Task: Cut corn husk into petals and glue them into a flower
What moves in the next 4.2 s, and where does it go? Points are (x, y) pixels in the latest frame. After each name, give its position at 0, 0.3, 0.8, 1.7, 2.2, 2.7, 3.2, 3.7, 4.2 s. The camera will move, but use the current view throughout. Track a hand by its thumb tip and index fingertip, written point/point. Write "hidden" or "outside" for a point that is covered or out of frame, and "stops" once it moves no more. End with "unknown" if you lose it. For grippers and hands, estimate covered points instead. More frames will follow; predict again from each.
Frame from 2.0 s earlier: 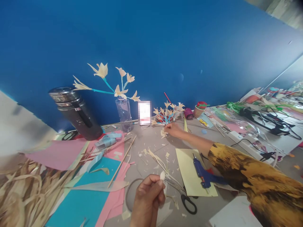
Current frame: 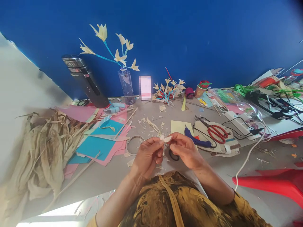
small corn husk flower piece: (162, 139) (163, 138) (165, 139) (167, 138) (167, 139) (171, 136) (169, 135) (172, 135) (172, 134)
corn husk petal: (168, 139) (169, 139) (170, 139) (170, 138) (171, 139) (175, 139) (181, 142) (177, 146) hidden
left hand: (166, 142)/(162, 146) (168, 143)/(164, 144) (168, 144)/(166, 143) (169, 143)/(164, 137) (170, 143)/(168, 147) (175, 140)/(170, 143) (173, 140)/(167, 141) (177, 140)/(171, 141) (176, 139)/(170, 141)
right hand: (170, 144)/(167, 141) (170, 140)/(170, 145) (168, 141)/(171, 147) (167, 141)/(169, 147) (169, 143)/(167, 143) (176, 140)/(178, 143) (181, 143)/(180, 146) (182, 148)/(178, 148) (182, 146)/(179, 150)

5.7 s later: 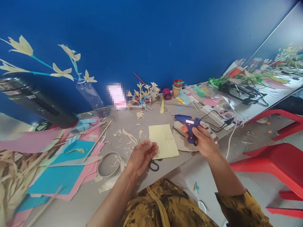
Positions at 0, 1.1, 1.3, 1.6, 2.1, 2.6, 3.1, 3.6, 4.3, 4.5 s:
small corn husk flower piece: (155, 144) (152, 142) (152, 143) (152, 143) (152, 143) (142, 139) (136, 144) (153, 145) (150, 130) (150, 131)
blue hot glue gun: (188, 124) (174, 142) (174, 142) (174, 142) (174, 141) (175, 139) (172, 144) (170, 144) (176, 125) (172, 134)
left hand: (154, 143)/(150, 145) (155, 144)/(152, 144) (154, 143)/(151, 144) (155, 144)/(152, 144) (154, 144)/(151, 144) (146, 144)/(143, 145) (140, 150)/(137, 151) (154, 145)/(149, 145) (154, 131)/(148, 132) (153, 131)/(148, 133)
right hand: (192, 127)/(184, 130) (176, 148)/(171, 151) (176, 148)/(174, 152) (176, 148)/(177, 152) (176, 148)/(178, 152) (175, 146)/(176, 143) (178, 148)/(172, 141) (176, 148)/(172, 142) (181, 130)/(176, 125) (178, 136)/(173, 131)

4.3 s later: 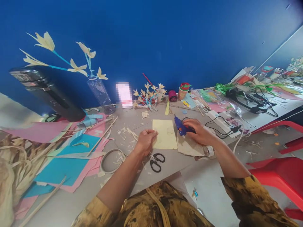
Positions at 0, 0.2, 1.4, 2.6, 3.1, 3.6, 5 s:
blue hot glue gun: (181, 127) (176, 136) (173, 137) hidden hidden hidden (186, 135)
left hand: (159, 132)/(153, 132) (158, 132)/(152, 133) (153, 131)/(150, 132) (159, 136)/(156, 137) stops
right hand: (185, 133)/(181, 127) (182, 139)/(178, 134) (182, 139)/(180, 140) (161, 129)/(163, 134) (161, 128)/(163, 134) (160, 129)/(163, 134) (160, 131)/(161, 135)

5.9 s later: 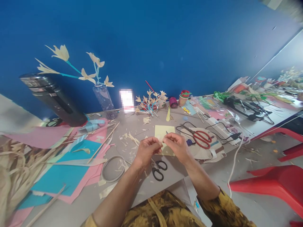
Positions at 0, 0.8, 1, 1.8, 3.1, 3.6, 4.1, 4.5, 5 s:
small corn husk flower piece: (162, 143) (166, 141) (166, 140) (112, 132) (115, 142) (119, 145) (133, 148) (142, 143) (139, 141)
left hand: (163, 144)/(160, 146) (167, 146)/(165, 146) (167, 145)/(164, 147) (114, 140)/(110, 144) (115, 148)/(112, 152) (120, 151)/(118, 155) (134, 154)/(132, 156) (144, 148)/(142, 150) (141, 146)/(137, 149)
right hand: (164, 140)/(164, 143) (167, 141)/(168, 143) (166, 141)/(167, 143) (159, 164)/(159, 168) (149, 149)/(150, 152) (144, 142)/(147, 148) (141, 148)/(140, 145) (146, 145)/(147, 147) (150, 143)/(148, 143)

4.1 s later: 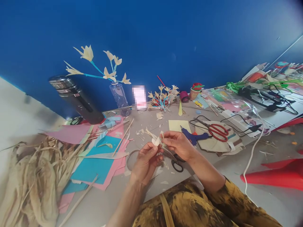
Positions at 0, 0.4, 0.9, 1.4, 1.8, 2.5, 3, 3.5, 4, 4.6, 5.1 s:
small corn husk flower piece: (156, 141) (164, 136) (160, 135) (154, 133) (158, 134) (159, 138) (161, 139) (161, 139) (162, 140) (164, 140) (175, 137)
small corn husk petal: (162, 134) (167, 132) (166, 133) (165, 134) (165, 132) (163, 137) (163, 138) (165, 142) hidden hidden hidden
left hand: (158, 146)/(156, 148) (167, 141)/(164, 143) (163, 139)/(159, 142) (157, 139)/(154, 143) (161, 138)/(158, 142) (162, 142)/(161, 145) (163, 143)/(162, 146) (162, 143)/(161, 147) (163, 144)/(162, 147) (168, 144)/(164, 146) (179, 140)/(173, 143)
right hand: (164, 140)/(161, 138) (169, 138)/(168, 140) (171, 136)/(168, 136) (166, 139)/(167, 142) (167, 138)/(166, 137) (164, 142)/(167, 141) (166, 145)/(168, 143) (170, 143)/(170, 143) (181, 138)/(179, 138) (201, 138)/(192, 134) (198, 138)/(189, 130)

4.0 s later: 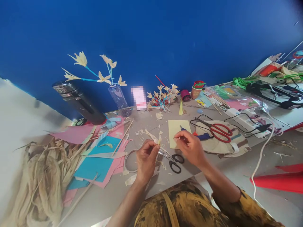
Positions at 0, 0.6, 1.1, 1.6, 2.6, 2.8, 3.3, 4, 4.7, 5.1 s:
small corn husk flower piece: (157, 141) (159, 141) (170, 138) (172, 137) (173, 138) (174, 139) (174, 139) (174, 140) (170, 136) (168, 136)
blue hot glue gun: (200, 137) (190, 136) (189, 134) (191, 131) (196, 136) (197, 138) (196, 138) (197, 138) (196, 135) (188, 139)
left hand: (159, 145)/(158, 149) (163, 145)/(159, 147) (174, 141)/(169, 144) (177, 140)/(170, 143) (173, 139)/(173, 142) (173, 140)/(174, 142) (173, 140)/(173, 144) (174, 140)/(174, 144) (173, 139)/(171, 143) (170, 140)/(168, 143)
right hand: (178, 139)/(176, 139) (200, 138)/(192, 134) (197, 139)/(189, 131) (198, 135)/(191, 127) unknown

